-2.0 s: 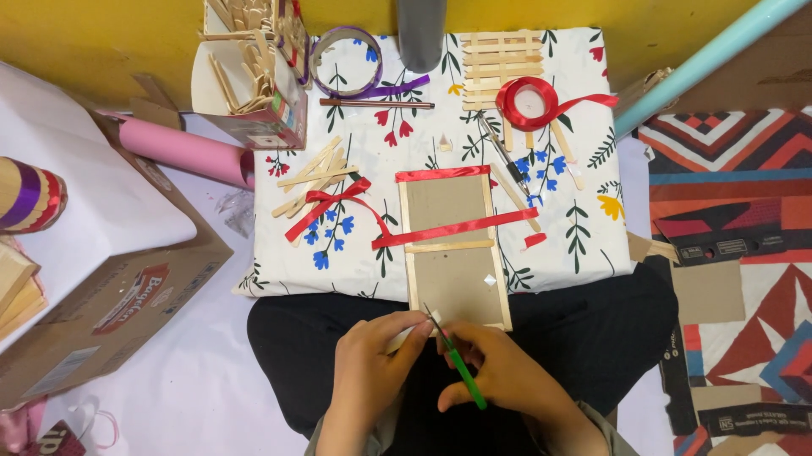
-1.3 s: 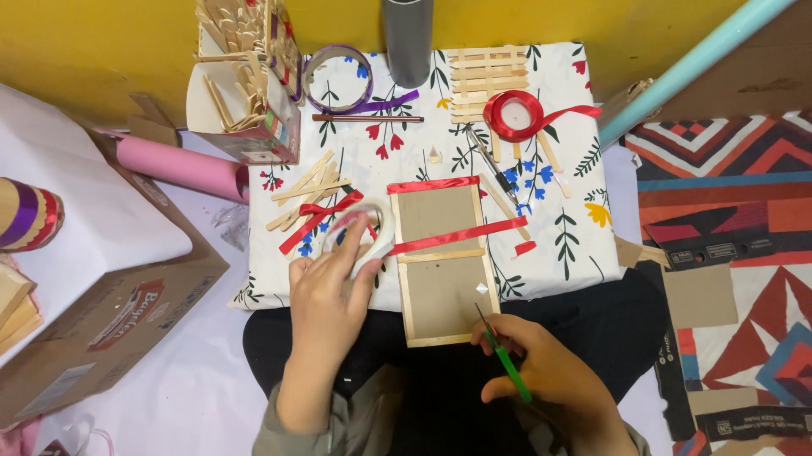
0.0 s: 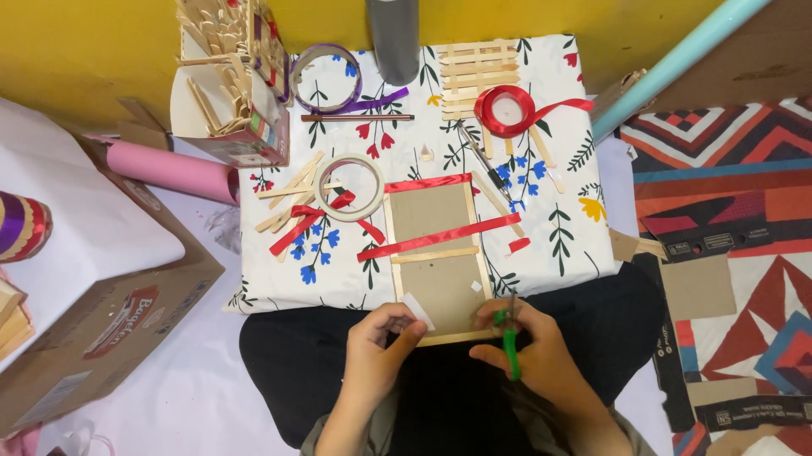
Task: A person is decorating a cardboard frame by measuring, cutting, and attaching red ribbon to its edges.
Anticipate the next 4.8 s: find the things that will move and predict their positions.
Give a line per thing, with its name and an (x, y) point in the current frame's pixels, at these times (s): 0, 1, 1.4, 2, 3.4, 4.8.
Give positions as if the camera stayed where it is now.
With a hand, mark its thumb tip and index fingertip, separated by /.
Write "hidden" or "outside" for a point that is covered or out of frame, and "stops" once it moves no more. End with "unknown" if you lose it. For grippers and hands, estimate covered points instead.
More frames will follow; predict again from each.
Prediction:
green-handled scissors: (509, 334) (506, 342) (520, 335) (463, 363) (462, 350) (543, 250)
small white tape strip: (417, 312) (451, 323) (435, 303) (443, 298) (446, 298) (449, 315)
left hand: (423, 329)/(420, 323) (454, 340)/(449, 336) (441, 326)/(438, 323) (446, 321)/(444, 320) (449, 323)/(447, 322) (444, 338)/(443, 342)
right hand: (470, 355)/(479, 317) (459, 338)/(478, 325) (462, 343)/(486, 313) (445, 403)/(444, 360) (433, 385)/(453, 367) (522, 276)/(542, 231)

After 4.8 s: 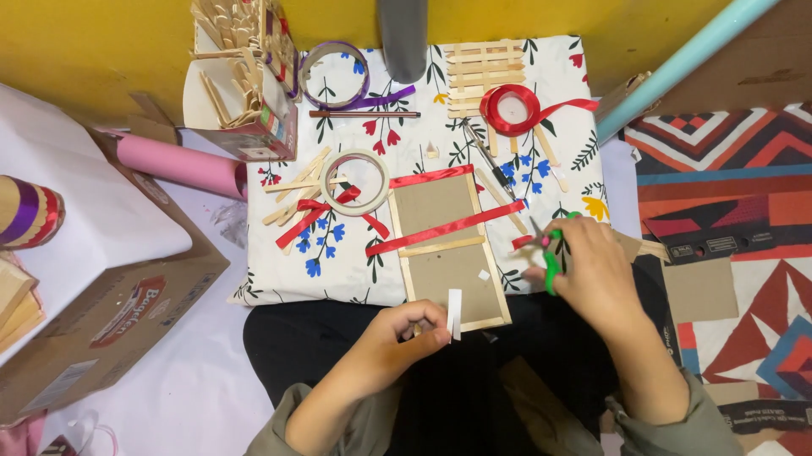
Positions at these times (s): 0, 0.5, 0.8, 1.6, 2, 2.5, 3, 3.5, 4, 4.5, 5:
green-handled scissors: (548, 251) (553, 219) stops
long red ribbon strip: (447, 228) (447, 228) (447, 228) (447, 228) (447, 228) (447, 228) (447, 228) (424, 238) (435, 265) (481, 258) (481, 259)
small white tape strip: (454, 313) (454, 306) (470, 310) (467, 323) (474, 328) (392, 269) (392, 279) (392, 290) (391, 300) (385, 286) (379, 275)
small white tape strip: hidden hidden hidden (470, 304) (473, 294) (500, 232) (518, 251) (461, 233) (467, 250) (572, 226) (567, 199)
left hand: (449, 336)/(447, 339) (454, 329)/(452, 332) (469, 333)/(467, 338) (469, 339)/(469, 345) (474, 347)/(472, 356) (405, 292)/(397, 267) (375, 259)/(352, 242) (382, 261)/(368, 246) (401, 292)/(392, 282) (393, 296)/(372, 282) (409, 298)/(384, 264)
right hand: (526, 277)/(547, 232) (547, 255)/(557, 227) (477, 327)/(474, 319) (472, 298)/(472, 289) (476, 279)/(477, 270) (505, 250)/(500, 246) (527, 264)/(528, 251) (464, 242)/(459, 224) (475, 244)/(475, 237) (568, 239)/(582, 221) (558, 232)/(559, 195)

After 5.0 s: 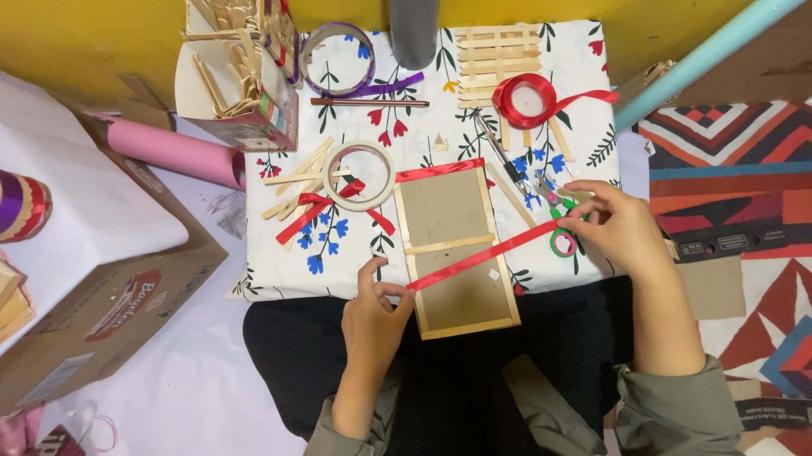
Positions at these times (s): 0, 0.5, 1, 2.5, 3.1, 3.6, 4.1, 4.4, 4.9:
long red ribbon strip: (485, 256) (489, 254) (489, 254) (501, 245) (500, 245) (499, 245) (497, 248) (507, 244) (524, 236)
small white tape strip: (378, 270) (399, 302) (400, 306) (380, 255) stops
small white tape strip: (575, 194) (505, 273) (456, 317) (421, 278) (422, 281) (424, 281) (424, 281) (423, 282) (432, 278)
left hand: (408, 295)/(383, 258) (411, 315)/(382, 277) (443, 329)/(417, 308) (412, 291)/(393, 264) stops
right hand: (564, 227)/(566, 189) (527, 281)/(524, 274) (470, 323)/(469, 314) (439, 282)/(444, 283) (438, 281)/(445, 283) (437, 281)/(446, 282) (434, 284)/(449, 284) (436, 277)/(454, 279) (455, 271)/(473, 271)

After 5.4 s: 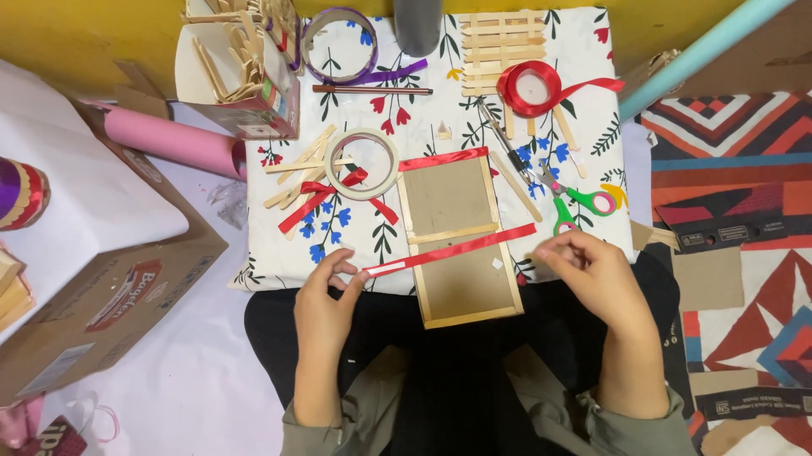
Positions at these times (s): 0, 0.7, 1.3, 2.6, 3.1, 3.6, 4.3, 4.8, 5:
long red ribbon strip: (450, 251) (426, 253) (433, 254) (447, 253) (420, 258) (413, 257) stops
small white tape strip: (345, 247) (290, 252) (448, 284) (500, 236) (480, 251) stops
small white tape strip: (386, 267) (366, 261) (369, 264) (353, 263) stops
left hand: (369, 278)/(353, 257) (311, 262)/(298, 245) (459, 311)/(467, 289) (457, 254)/(473, 253) (453, 257)/(474, 256) (449, 255)/(472, 252) stops
right hand: (541, 256)/(543, 252) (486, 256)/(471, 253) (474, 293)/(467, 283) (522, 244)/(525, 244) (509, 260)/(500, 257) (506, 260)/(499, 257) (511, 236)/(510, 265) (528, 243)/(523, 244) (505, 251)/(506, 252)

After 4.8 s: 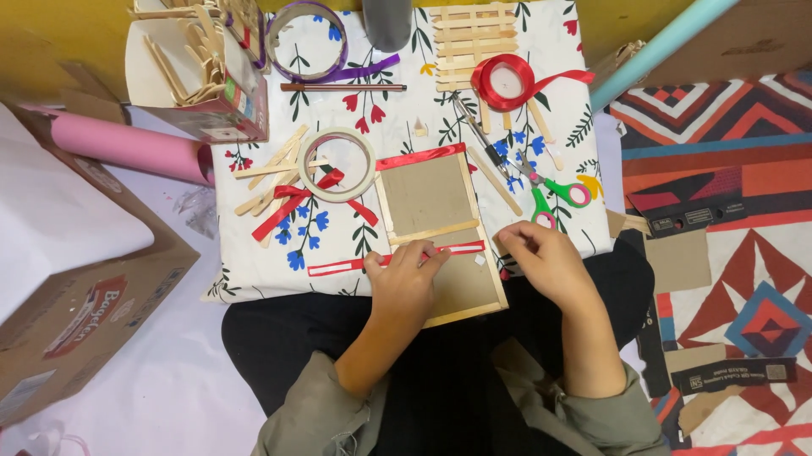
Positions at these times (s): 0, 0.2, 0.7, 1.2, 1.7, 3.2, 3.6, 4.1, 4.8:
long red ribbon strip: (391, 258) (390, 259) (427, 262) (443, 286) (425, 278) (462, 276) (488, 274) (458, 315) (452, 311)
small white tape strip: (462, 248) (460, 249) (462, 256) (461, 277) (472, 274) (523, 266) (552, 262) hidden hidden
small white tape strip: (331, 269) (331, 268) (328, 268) (343, 276) (344, 278) (392, 289) (415, 298) (443, 318) (414, 294)
left hand: (434, 254)/(449, 253) (431, 254)/(451, 252) (427, 260)/(437, 247) (476, 279)/(473, 277) (454, 277)/(453, 278) (379, 293)/(380, 290) (398, 308)/(395, 301) (422, 325)/(425, 318) (443, 313)/(442, 301)
right hand: (509, 241)/(504, 242) (486, 250)/(487, 251) (487, 257)/(483, 253) (486, 277)/(484, 272) (497, 275)/(493, 271) (548, 266)/(545, 263) (573, 256)/(581, 241) (466, 325)/(462, 316) (470, 323)/(463, 314)

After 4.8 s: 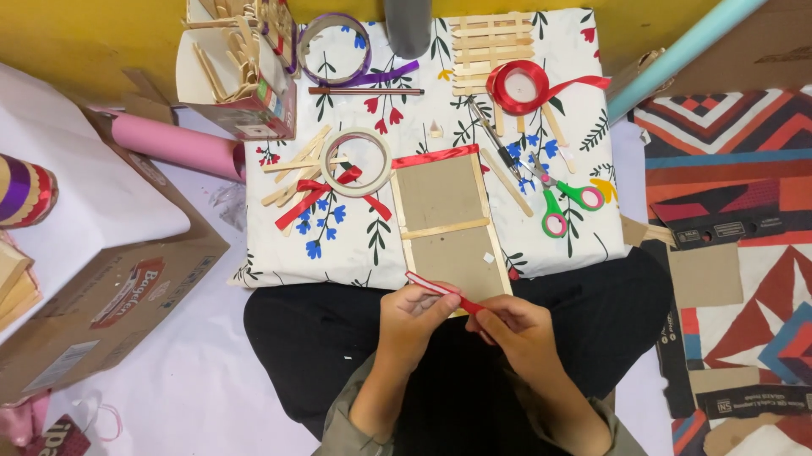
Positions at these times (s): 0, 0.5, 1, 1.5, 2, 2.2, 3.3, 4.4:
small white tape strip: (428, 284) (453, 283) (455, 267) (454, 261) (446, 270) stops
right hand: (482, 317)/(475, 308) (479, 312)/(487, 303) (475, 287)/(475, 283) (468, 296)/(473, 286) (471, 296)/(472, 288) (471, 292)/(471, 286) (469, 295)/(471, 288) (474, 297)/(469, 295)

